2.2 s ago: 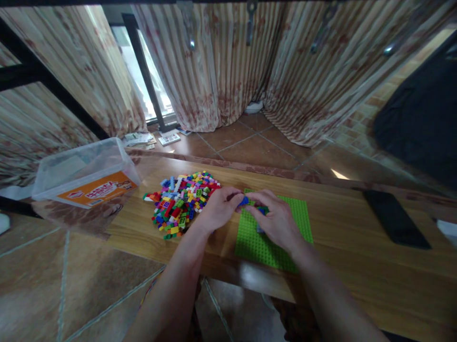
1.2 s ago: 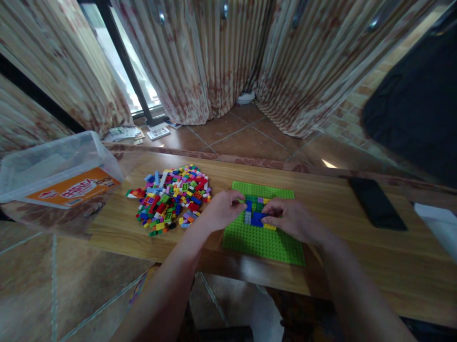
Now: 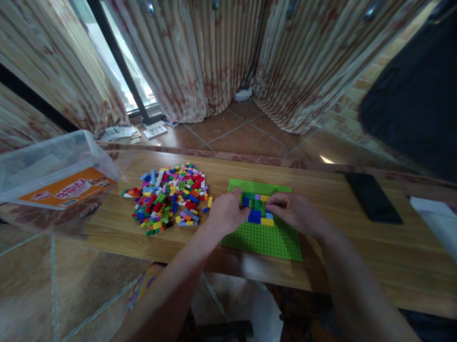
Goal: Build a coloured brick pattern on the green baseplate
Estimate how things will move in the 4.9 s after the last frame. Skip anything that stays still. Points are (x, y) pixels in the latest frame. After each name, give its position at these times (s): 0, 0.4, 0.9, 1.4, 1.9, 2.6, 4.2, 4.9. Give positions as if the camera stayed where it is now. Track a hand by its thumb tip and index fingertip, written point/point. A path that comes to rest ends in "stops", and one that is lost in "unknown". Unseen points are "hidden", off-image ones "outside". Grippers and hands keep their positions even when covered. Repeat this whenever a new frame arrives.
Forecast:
dark blue brick: (256, 215) (256, 215) (258, 215) (258, 215) (272, 198) (268, 201) (213, 215) (208, 217)
right hand: (268, 206)/(267, 211) (267, 207)/(266, 212) (264, 218)/(263, 216) (263, 217)/(264, 219) (277, 202)/(277, 206) (274, 207)/(269, 197) (214, 223)/(215, 214) (193, 210)/(183, 205)

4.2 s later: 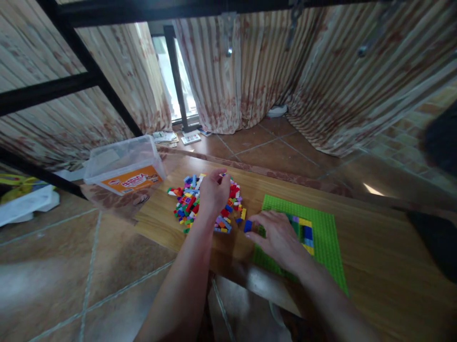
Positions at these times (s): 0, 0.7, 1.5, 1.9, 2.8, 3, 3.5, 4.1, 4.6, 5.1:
dark blue brick: (248, 226) (242, 227) (236, 227) stops
red brick: hidden hidden (301, 190) (318, 207) (305, 223) (303, 226) stops
right hand: (247, 234)/(248, 226) (227, 217)/(218, 210) (303, 187)/(296, 184) (318, 202)/(310, 201) (303, 228)/(298, 220) (302, 229)/(296, 221) (303, 230)/(299, 226) (304, 228)/(299, 222) (301, 222)/(309, 223) (299, 222)/(307, 223)

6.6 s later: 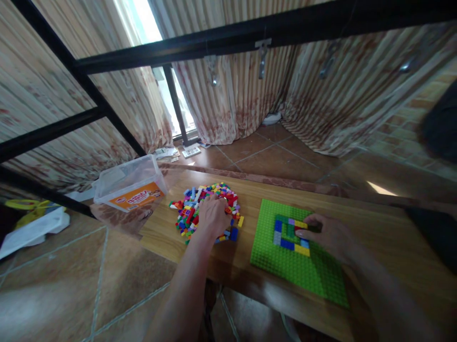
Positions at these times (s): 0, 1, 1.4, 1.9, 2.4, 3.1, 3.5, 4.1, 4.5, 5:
orange brick: hidden hidden (270, 220) (293, 225) (290, 235) (288, 235) (287, 235) (285, 235) (287, 235) hidden
left hand: (227, 214)/(227, 210) (231, 209)/(230, 210) (270, 214)/(271, 217) (287, 222)/(287, 228) (277, 226)/(281, 230) (281, 231)/(279, 231) (279, 231)/(279, 231) (279, 231)/(277, 231) (282, 232)/(276, 230) (286, 235)/(273, 229)
right hand: (297, 230)/(302, 226) (307, 216)/(306, 222) (306, 213)/(302, 215) (289, 230)/(287, 229) (292, 241)/(290, 241) (291, 240)/(289, 240) (291, 237)/(288, 240) (288, 238)/(287, 243) (297, 232)/(290, 234) (309, 221)/(302, 224)

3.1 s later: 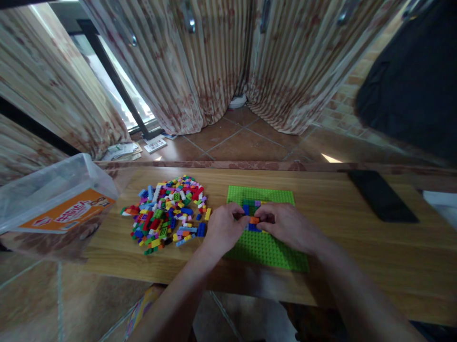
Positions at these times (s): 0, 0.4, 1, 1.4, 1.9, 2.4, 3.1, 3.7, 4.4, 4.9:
left hand: (247, 217)/(246, 217) (245, 217)/(246, 217) (245, 218)/(245, 218) (248, 218)/(243, 217) (253, 220)/(241, 216) (255, 222)/(243, 217) (213, 196)/(220, 199) (180, 188)/(184, 192) (166, 185)/(168, 188) (170, 186)/(172, 190)
right hand: (258, 224)/(255, 224) (258, 221)/(255, 225) (255, 222)/(255, 227) (261, 215)/(256, 218) (271, 203)/(266, 206) (262, 200)/(258, 204) (232, 200)/(233, 200) (204, 239)/(202, 229) (189, 243)/(184, 239) (194, 226)/(196, 227)

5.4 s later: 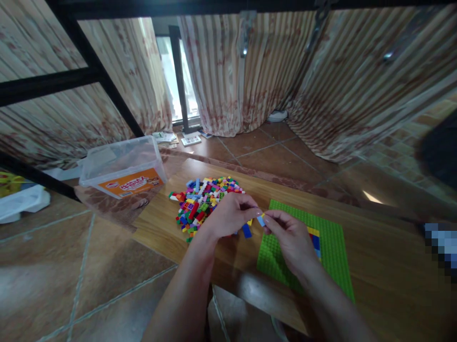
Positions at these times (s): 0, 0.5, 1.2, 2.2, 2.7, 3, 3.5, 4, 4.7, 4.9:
small lime green brick: hidden hidden hidden (290, 223) (322, 240) (311, 245) stops
left hand: (261, 212)/(260, 218) (241, 202)/(242, 208) (226, 194)/(230, 195) (294, 223)/(291, 220) (294, 225)/(293, 225) (293, 226)/(294, 226) (292, 227)/(292, 227) stops
right hand: (262, 216)/(261, 217) (254, 220)/(254, 221) (254, 223)/(247, 223) (289, 228)/(282, 219) (326, 247)/(321, 241) (313, 252)/(311, 246) (311, 254)/(312, 246) (312, 243)/(316, 247) (311, 251)/(310, 246) (310, 250)/(310, 247)

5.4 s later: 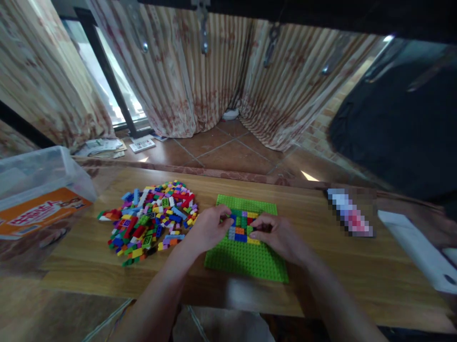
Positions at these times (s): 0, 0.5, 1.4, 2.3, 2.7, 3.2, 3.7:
green baseplate with brick pattern: (246, 235) (246, 235) (246, 235) (246, 235) (246, 235) (257, 244) (249, 240)
red brick: (250, 221) (250, 221) (250, 221) (250, 221) (250, 221) (259, 223) hidden
orange brick: (240, 231) (240, 231) (240, 231) (240, 231) (240, 231) (258, 238) hidden
left hand: (231, 220)/(233, 219) (231, 218)/(232, 217) (232, 217)/(230, 214) (230, 223)/(230, 217) (230, 224)/(229, 218) (264, 258)/(255, 225) (284, 292)/(280, 276)
right hand: (250, 235)/(251, 233) (250, 234)/(250, 231) (252, 229)/(250, 226) (246, 229)/(256, 230) (246, 229)/(255, 232) (254, 210)/(256, 211) (231, 213)/(230, 217)

